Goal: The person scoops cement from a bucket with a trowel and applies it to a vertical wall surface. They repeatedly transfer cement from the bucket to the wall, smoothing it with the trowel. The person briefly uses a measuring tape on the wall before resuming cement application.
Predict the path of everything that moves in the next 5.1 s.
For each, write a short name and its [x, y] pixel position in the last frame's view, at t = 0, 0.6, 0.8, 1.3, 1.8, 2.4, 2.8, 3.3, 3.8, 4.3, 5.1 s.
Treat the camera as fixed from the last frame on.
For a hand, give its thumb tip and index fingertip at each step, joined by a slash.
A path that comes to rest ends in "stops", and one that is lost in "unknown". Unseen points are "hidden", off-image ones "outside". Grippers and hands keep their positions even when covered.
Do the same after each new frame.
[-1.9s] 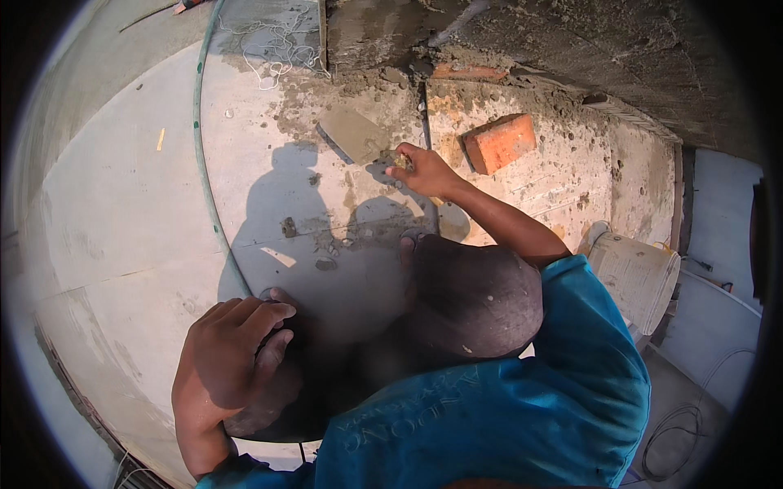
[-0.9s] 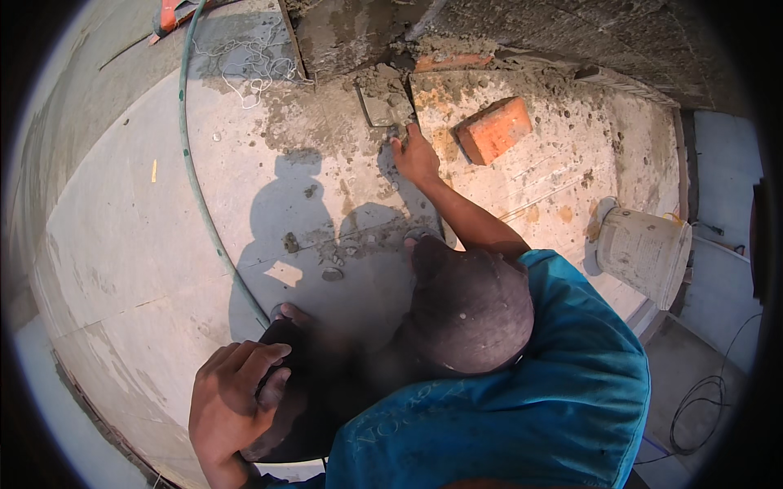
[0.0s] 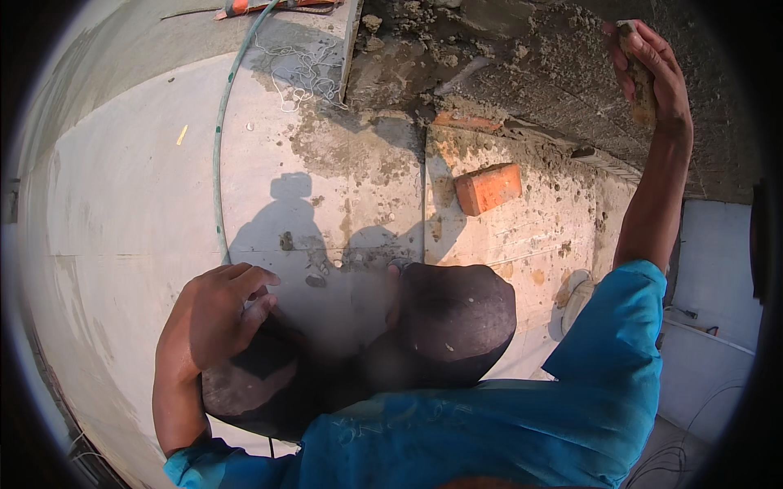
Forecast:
steel trowel with wooden handle: [631, 43] [458, 30] [465, 10] [465, 32] [487, 37] [514, 79] [444, 130] [523, 109] [706, 284] hidden hidden
left hand: [265, 304]/[269, 288] [277, 314]/[279, 297] [279, 319]/[281, 301] [269, 326]/[272, 310] [265, 334]/[271, 321] [279, 292]/[286, 276] [281, 258]/[288, 245] unknown
right hand: [615, 41]/[591, 39] [484, 59]/[495, 51] [485, 34]/[499, 28] [488, 68]/[503, 65] [495, 78]/[507, 80] [522, 134]/[533, 126] [454, 175]/[460, 165] [535, 147]/[530, 133] [713, 333]/[697, 318] unknown

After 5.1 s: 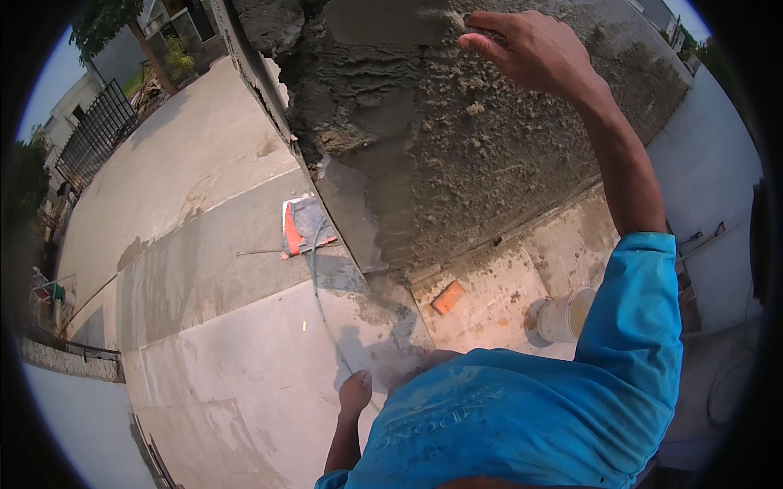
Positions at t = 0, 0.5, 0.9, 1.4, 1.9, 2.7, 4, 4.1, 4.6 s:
steel trowel with wooden handle: [422, 21] [516, 15] outside outside outside [506, 323] [471, 309] [464, 309] [448, 309]
left hand: [370, 377]/[367, 373] [369, 413]/[366, 411] [370, 414]/[367, 410] [363, 430]/[365, 426] [366, 434]/[366, 429] [365, 397]/[362, 390] [390, 423]/[380, 415] [404, 438]/[395, 430] [463, 469]/[453, 459]
right hand: [467, 40]/[476, 23] [556, 43]/[562, 38] outside outside outside [508, 345]/[512, 344] [479, 333]/[483, 334] [476, 332]/[481, 333] [478, 332]/[479, 325]

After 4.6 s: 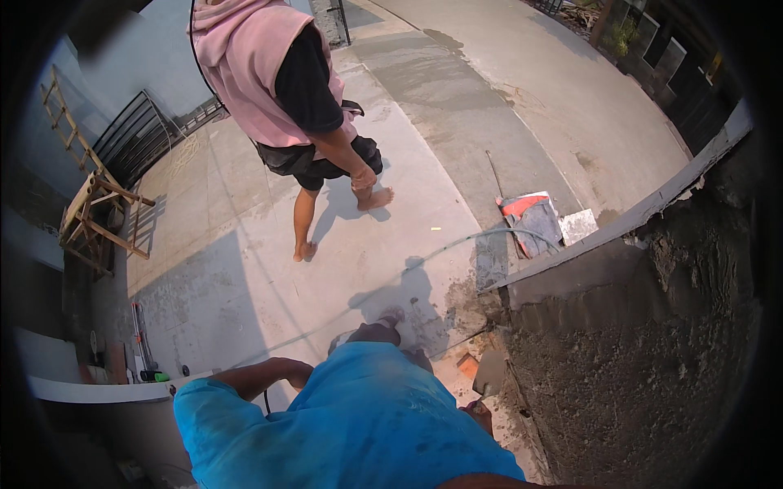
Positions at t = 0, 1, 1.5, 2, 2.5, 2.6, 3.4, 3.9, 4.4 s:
steel trowel with wooden handle: [487, 379] [424, 253] [351, 268] [342, 259] [341, 245] [350, 236] [444, 368] [374, 457] [346, 473]
left hand: [314, 399]/[324, 388] [426, 282]/[428, 292] [358, 263]/[363, 266] [349, 250]/[356, 258] [345, 238]/[350, 250] [350, 234]/[354, 247] [409, 345]/[419, 342] outside unknown
right hand: [461, 409]/[467, 410] [404, 304]/[436, 275] [498, 376]/[525, 367] [411, 361]/[421, 360] [424, 369]/[437, 373] [429, 370]/[442, 378] [404, 364]/[417, 360] [352, 450]/[354, 451] [324, 462]/[324, 462]

